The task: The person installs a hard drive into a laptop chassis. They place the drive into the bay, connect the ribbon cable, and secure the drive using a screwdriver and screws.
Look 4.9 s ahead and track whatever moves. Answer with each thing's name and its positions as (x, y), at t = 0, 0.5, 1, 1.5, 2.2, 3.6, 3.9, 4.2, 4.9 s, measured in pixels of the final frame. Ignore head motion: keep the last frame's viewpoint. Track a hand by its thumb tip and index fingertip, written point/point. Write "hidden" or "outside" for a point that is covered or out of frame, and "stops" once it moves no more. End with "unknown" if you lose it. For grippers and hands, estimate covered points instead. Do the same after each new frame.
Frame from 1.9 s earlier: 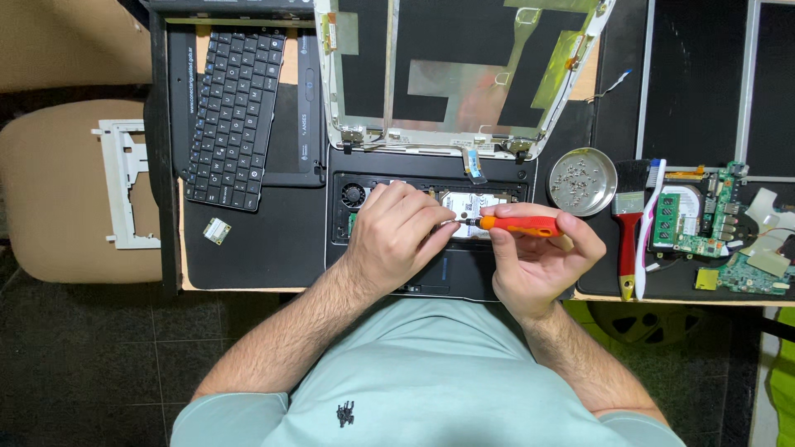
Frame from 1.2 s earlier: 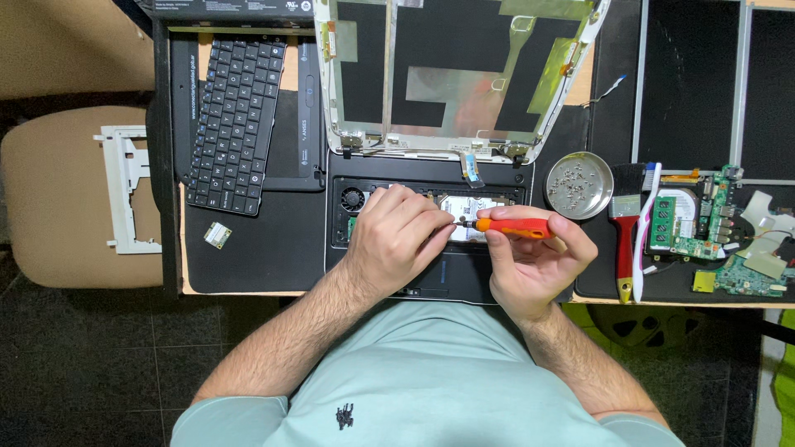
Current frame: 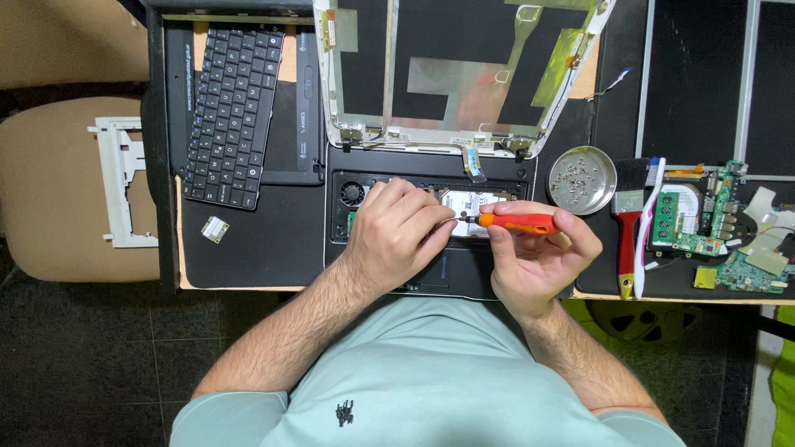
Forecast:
red and orange screwdriver: (511, 221) (510, 221) (574, 207) (575, 206) (560, 208) (569, 201) (555, 202) (550, 202) (543, 203)
left hand: (453, 215)/(451, 214) (453, 215)/(451, 214) (466, 232)/(459, 217) (511, 299)/(508, 218) (508, 279)/(506, 210) (505, 264)/(496, 221) stops
right hand: (493, 227)/(564, 214) (492, 227)/(563, 214) (559, 208)/(639, 203) (557, 208)/(639, 201) (543, 210)/(615, 199) (550, 206)/(629, 189) (540, 206)/(608, 193) (535, 207)/(595, 192) (529, 205)/(584, 190)

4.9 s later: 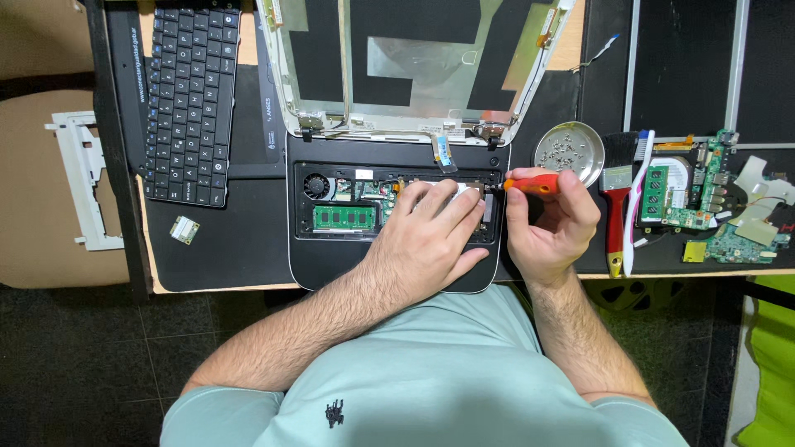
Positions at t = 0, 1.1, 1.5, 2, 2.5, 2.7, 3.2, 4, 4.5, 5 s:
right hand: (513, 187)/(569, 170) (518, 187)/(576, 162) (517, 187)/(577, 163) (518, 185)/(578, 163) (512, 189)/(572, 166) (509, 192)/(566, 172) (502, 188)/(547, 171) (500, 186)/(546, 184) (507, 183)/(544, 175) (503, 187)/(534, 183)

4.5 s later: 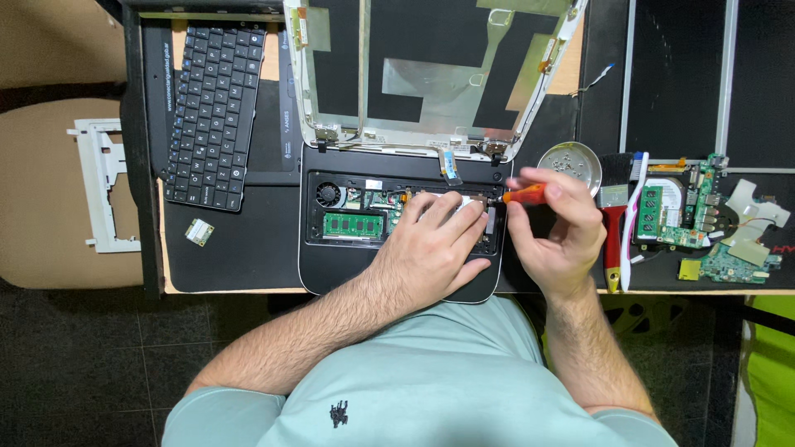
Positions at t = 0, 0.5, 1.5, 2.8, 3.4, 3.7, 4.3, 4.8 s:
red and orange screwdriver: (523, 195) (516, 201) (521, 197) (520, 202) (518, 204) (506, 203) (505, 201) (494, 203)
right hand: (509, 195)/(544, 187) (506, 199)/(535, 195) (509, 199)/(539, 193) (508, 201)/(545, 196) (508, 205)/(536, 199) (504, 210)/(528, 205) (521, 198)/(536, 206) (520, 199)/(524, 206)

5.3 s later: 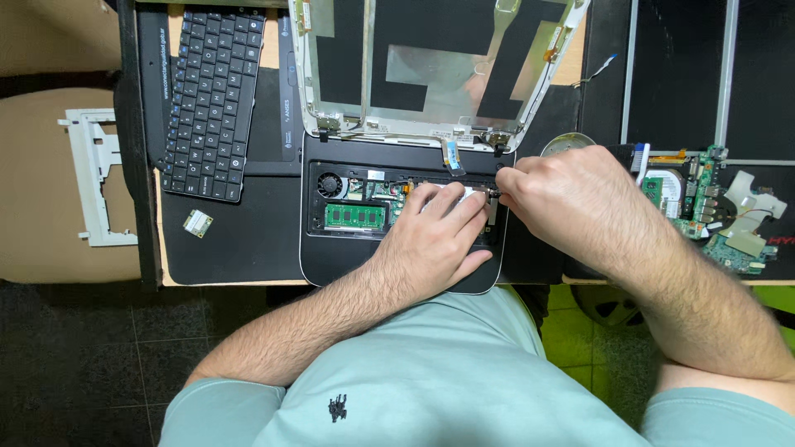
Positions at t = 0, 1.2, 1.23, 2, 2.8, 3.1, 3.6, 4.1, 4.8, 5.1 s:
red and orange screwdriver: (496, 194) hidden hidden (585, 242) (627, 183) (624, 186) (630, 189) (572, 228) (548, 230) (548, 234)
left hand: (486, 255)/(479, 211) (500, 254)/(482, 235) (499, 256)/(483, 236) (491, 238)/(499, 236) (495, 246)/(486, 245) (494, 247)/(485, 246) (495, 247)/(484, 246) (494, 233)/(495, 211) (485, 220)/(483, 216) (486, 224)/(486, 221)
right hand: (511, 189)/(531, 198) (502, 268)/(487, 248) (501, 267)/(486, 252) (561, 240)/(570, 235) (617, 169)/(628, 176) (612, 169)/(624, 179) (619, 173)/(633, 181) (575, 228)/(582, 221) (548, 230)/(556, 222) (554, 235)/(560, 225)

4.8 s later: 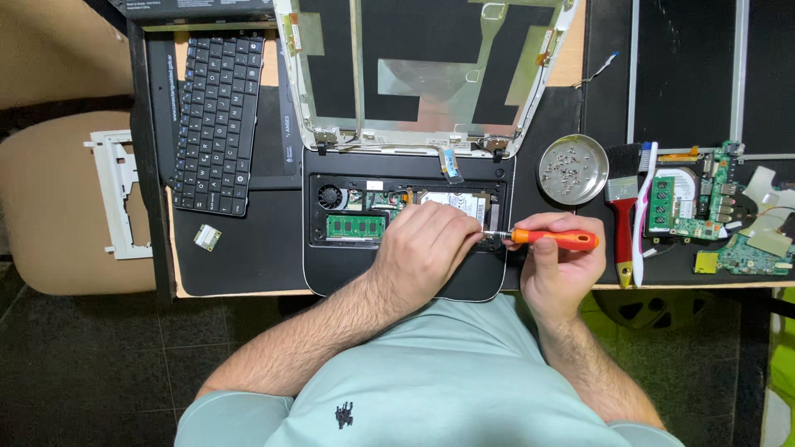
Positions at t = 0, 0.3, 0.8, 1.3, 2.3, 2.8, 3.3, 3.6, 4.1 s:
red and orange screwdriver: (547, 237) (547, 241) (546, 244) (545, 243) (554, 237) (563, 239) (549, 241) (537, 244) (532, 245)
left hand: (480, 229)/(478, 225) (480, 234)/(481, 230) (475, 233)/(481, 233) (471, 231)/(476, 227) (478, 237)/(479, 219) (483, 254)/(474, 251) (482, 262)/(479, 247) stops
right hand: (546, 237)/(556, 229) (552, 243)/(560, 232) (552, 247)/(562, 237) (550, 243)/(560, 236) (535, 236)/(567, 197) (542, 238)/(559, 215) (525, 239)/(537, 231) (507, 237)/(522, 231) (503, 237)/(518, 232)

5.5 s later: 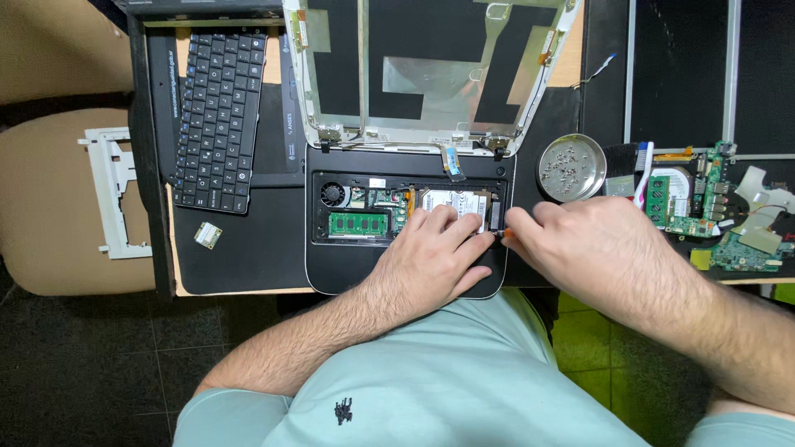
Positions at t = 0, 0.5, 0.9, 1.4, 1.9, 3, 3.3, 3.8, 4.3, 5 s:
right hand: (511, 237)/(542, 239) (503, 246)/(532, 240) (526, 234)/(535, 240) (532, 241)/(516, 241) (502, 235)/(522, 232) (526, 240)/(503, 236) (535, 236)/(515, 235) (516, 232)/(524, 238) (521, 244)/(515, 244) (505, 241)/(504, 237)

